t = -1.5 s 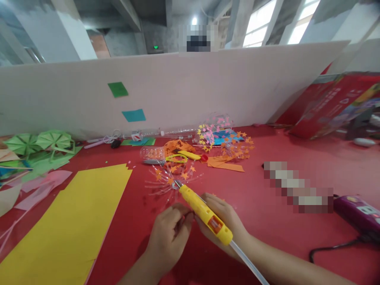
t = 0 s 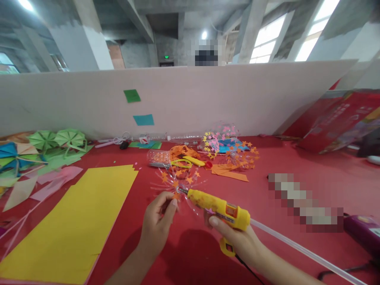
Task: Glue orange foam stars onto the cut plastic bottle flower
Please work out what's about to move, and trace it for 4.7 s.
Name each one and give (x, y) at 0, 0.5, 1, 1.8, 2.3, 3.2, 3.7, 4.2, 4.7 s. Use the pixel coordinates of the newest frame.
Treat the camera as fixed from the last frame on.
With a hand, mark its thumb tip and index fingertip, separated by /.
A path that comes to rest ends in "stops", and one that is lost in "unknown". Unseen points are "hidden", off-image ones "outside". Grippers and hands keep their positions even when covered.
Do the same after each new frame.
yellow hot glue gun: (218, 210) (218, 211) (216, 214) (216, 216) (214, 217) (177, 245) (182, 240) stops
orange foam star: (177, 196) (177, 197) (176, 197) (175, 196) (175, 196) (177, 196) (193, 209) (195, 191) (188, 195)
left hand: (176, 199)/(176, 208) (176, 199)/(177, 210) (176, 199)/(176, 209) (174, 199)/(175, 209) (174, 199)/(175, 207) (176, 198)/(174, 208) (190, 211)/(187, 218) (185, 200)/(185, 197) (185, 200)/(187, 193)
right hand: (208, 215)/(209, 225) (209, 219)/(201, 220) (207, 224)/(201, 215) (205, 224)/(204, 216) (202, 224)/(208, 232) (199, 248)/(182, 245) (199, 207)/(193, 204) (199, 191)/(201, 195) (193, 195)/(194, 198)

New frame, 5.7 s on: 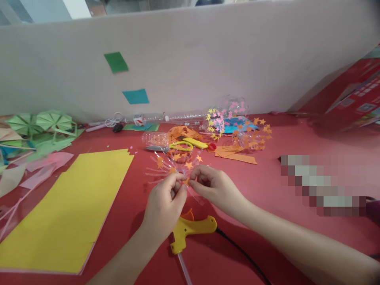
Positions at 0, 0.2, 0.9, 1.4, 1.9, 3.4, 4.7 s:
left hand: (183, 186)/(187, 183) (185, 183)/(187, 184) (183, 181)/(183, 179) (158, 172)/(156, 172) (158, 173)/(156, 170) (174, 194)/(179, 192) (194, 209)/(194, 217)
right hand: (192, 182)/(193, 184) (191, 183)/(192, 184) (194, 182)/(194, 182) (214, 161)/(202, 155) (212, 167)/(200, 152) (221, 188)/(219, 186) (201, 205)/(204, 212)

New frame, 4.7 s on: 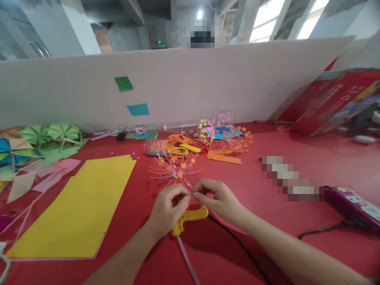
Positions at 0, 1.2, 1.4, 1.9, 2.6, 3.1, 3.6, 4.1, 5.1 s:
yellow hot glue gun: (181, 220) (191, 194) (196, 185) (198, 186) (198, 185) (197, 185) (198, 185) (195, 193) (181, 221)
orange foam star: (191, 196) (156, 169) (165, 174) (167, 178) (168, 178) (168, 177) (169, 177) (160, 173) (190, 203)
left hand: (189, 197)/(189, 204) (154, 170)/(155, 175) (164, 175)/(164, 182) (165, 177)/(166, 184) (166, 177)/(166, 184) (166, 177)/(166, 185) (166, 177)/(166, 184) (158, 175)/(160, 181) (187, 203)/(186, 208)
right hand: (195, 194)/(197, 199) (189, 203)/(192, 202) (192, 195)/(194, 198) (194, 195)/(196, 202) (194, 194)/(196, 204) (193, 194)/(195, 203) (194, 194)/(200, 205) (190, 205)/(198, 206) (194, 200)/(190, 199)

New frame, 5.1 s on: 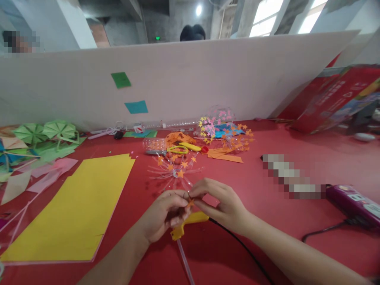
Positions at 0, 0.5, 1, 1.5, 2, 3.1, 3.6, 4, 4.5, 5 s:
orange foam star: (191, 203) (195, 191) (203, 164) (196, 188) (191, 198) (188, 181) (187, 182) (186, 183) (184, 180) hidden
left hand: (188, 204)/(187, 208) (187, 198)/(185, 204) (171, 182)/(175, 178) (181, 183)/(184, 172) (179, 181)/(180, 172) (183, 181)/(187, 178) (183, 182)/(186, 181) (182, 182)/(187, 181) (173, 179)/(177, 165) (161, 176)/(165, 161)
right hand: (195, 200)/(191, 200) (201, 192)/(201, 197) (207, 165)/(207, 166) (203, 187)/(200, 190) (199, 196)/(195, 199) (193, 181)/(194, 184) (192, 181)/(193, 184) (192, 182)/(192, 181) (201, 173)/(200, 173) (193, 188)/(185, 183)

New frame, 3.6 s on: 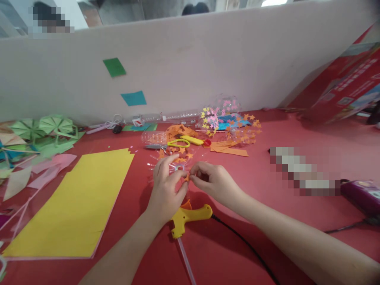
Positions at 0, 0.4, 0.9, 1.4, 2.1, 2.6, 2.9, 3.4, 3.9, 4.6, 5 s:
orange foam star: hidden hidden hidden hidden hidden hidden hidden hidden hidden (217, 177) (205, 183)
left hand: (184, 178)/(187, 177) (183, 178)/(187, 177) (173, 175)/(177, 161) (160, 172)/(164, 156) (166, 165)/(166, 156) (169, 147)/(170, 139) (161, 145)/(162, 137) (164, 206)/(161, 208) (183, 179)/(187, 183) (183, 186)/(187, 190) (196, 192)/(198, 190)
right hand: (194, 178)/(194, 180) (193, 178)/(193, 177) (203, 168)/(201, 168) (194, 183)/(186, 179) (198, 170)/(193, 174) (197, 173)/(188, 171) (197, 174)/(189, 174) (220, 162)/(214, 165) (217, 179)/(213, 181) (219, 174)/(220, 176) (208, 182)/(210, 182)

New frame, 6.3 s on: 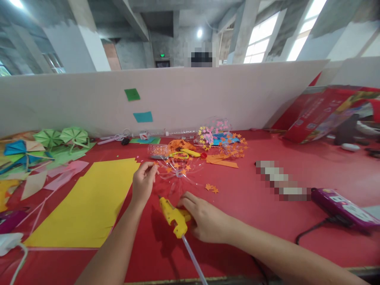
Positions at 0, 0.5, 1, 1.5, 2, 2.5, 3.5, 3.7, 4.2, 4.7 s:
yellow hot glue gun: (175, 218) (200, 179) (206, 180) (208, 180) (209, 181) (207, 183) (206, 184) (206, 184) (205, 186) (221, 162)
orange foam star: (157, 165) (193, 191) (197, 194) (196, 193) (178, 177) (178, 178) (178, 178) (179, 178) (178, 178) (177, 176)
left hand: (157, 166)/(156, 170) (193, 189)/(191, 194) (197, 194)/(196, 200) (197, 194)/(195, 200) (177, 179)/(177, 186) stops
right hand: (194, 224)/(178, 210) (196, 190)/(200, 189) (201, 192)/(203, 193) (199, 191)/(204, 194) (201, 189)/(206, 198) (199, 191)/(202, 198) (199, 192)/(197, 196) (199, 192)/(200, 199) (198, 194)/(206, 202) (218, 174)/(218, 171)

